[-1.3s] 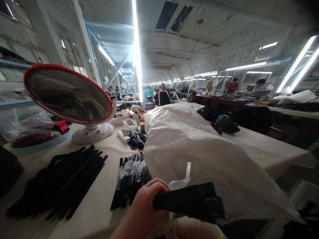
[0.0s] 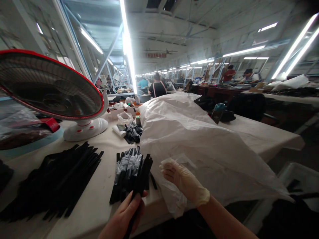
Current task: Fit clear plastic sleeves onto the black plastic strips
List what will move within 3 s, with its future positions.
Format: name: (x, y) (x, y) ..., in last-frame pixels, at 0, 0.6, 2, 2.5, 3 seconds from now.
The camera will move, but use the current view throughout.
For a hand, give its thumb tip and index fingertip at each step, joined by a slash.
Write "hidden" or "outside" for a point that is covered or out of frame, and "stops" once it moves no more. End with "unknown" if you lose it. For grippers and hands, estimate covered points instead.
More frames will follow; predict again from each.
bunch of black plastic strips: (140, 186) (144, 190) (131, 203) (123, 170) (128, 172)
bunch of clear plastic sleeves: (172, 189) (169, 184) (158, 197) (181, 191) (183, 191)
left hand: (140, 192)/(144, 193) (153, 199)/(149, 200) (140, 215)/(137, 218) (125, 170)/(124, 169) (136, 178)/(132, 178)
right hand: (169, 162)/(166, 164) (163, 159)/(163, 169) (153, 178)/(138, 180) (187, 176)/(183, 181) (188, 182)/(188, 183)

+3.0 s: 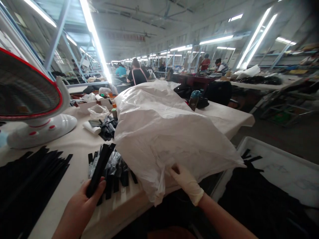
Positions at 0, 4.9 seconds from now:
bunch of black plastic strips: (97, 176) (57, 198)
left hand: (108, 180)/(105, 180) (70, 194)/(72, 196)
right hand: (166, 171)/(167, 172) (164, 173)/(157, 172)

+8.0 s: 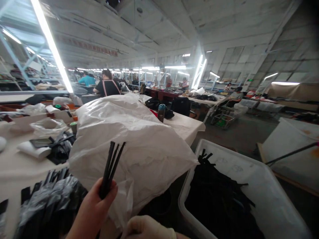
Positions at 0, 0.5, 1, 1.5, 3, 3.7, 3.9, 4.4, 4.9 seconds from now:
bunch of black plastic strips: (107, 183) (99, 184) (103, 187) (103, 225) hidden (50, 238) (96, 205) (76, 204) (63, 209)
bunch of clear plastic sleeves: (124, 209) (127, 223) (124, 210) (137, 187) (110, 213) (122, 209) (116, 218) (120, 225) (117, 223)
left hand: (118, 186)/(114, 186) (110, 185)/(107, 185) (113, 182)/(112, 185) (109, 234)/(113, 230) unknown
right hand: outside (123, 225)/(124, 233) (119, 236)/outside (134, 175)/(136, 182) (114, 198)/(106, 207) (139, 188)/(143, 190) (108, 230)/(118, 222) (110, 237)/outside (110, 220)/outside

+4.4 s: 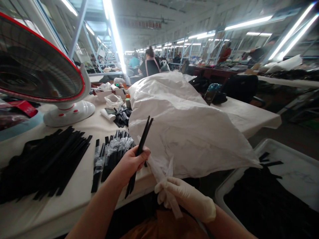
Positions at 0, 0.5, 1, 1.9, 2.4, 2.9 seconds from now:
bunch of black plastic strips: (139, 153) (132, 153) (132, 153) (152, 178) (143, 180) (140, 182)
bunch of clear plastic sleeves: (165, 181) (163, 178) (163, 178) (176, 158) (172, 163) (171, 164)
left hand: (152, 150)/(148, 154) (145, 151)/(144, 147) (144, 151)/(144, 147) (158, 182)/(155, 181) (150, 183)/(150, 183) (147, 185)/(147, 183)
right hand: (162, 185)/(159, 191) (161, 174)/(159, 187) (156, 180)/(159, 187) (176, 148)/(177, 156) (174, 153)/(175, 162) (172, 154)/(175, 163)

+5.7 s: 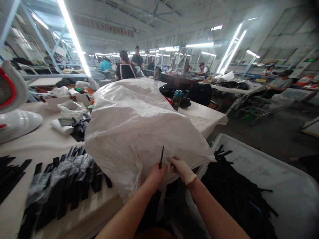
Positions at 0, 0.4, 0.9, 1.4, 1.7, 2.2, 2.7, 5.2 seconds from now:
bunch of black plastic strips: (160, 166) (160, 165) (154, 166) (127, 182) (105, 211) (114, 213) (116, 216) hidden
bunch of clear plastic sleeves: (134, 186) (134, 186) (134, 186) (137, 196) (139, 183) (138, 173) (139, 173) (101, 192)
left hand: (166, 163)/(166, 164) (166, 168)/(163, 166) (160, 166)/(161, 169) (139, 179)/(138, 182) (111, 210)/(122, 215) (116, 218)/(124, 228) (120, 217)/(125, 230) (71, 196)/(82, 194)
right hand: (167, 156)/(170, 159) (161, 198)/(167, 183) (184, 220)/(184, 225) (127, 209)/(134, 213) (138, 172)/(140, 181) (131, 170)/(134, 179) (127, 177)/(131, 185) (88, 169)/(76, 175)

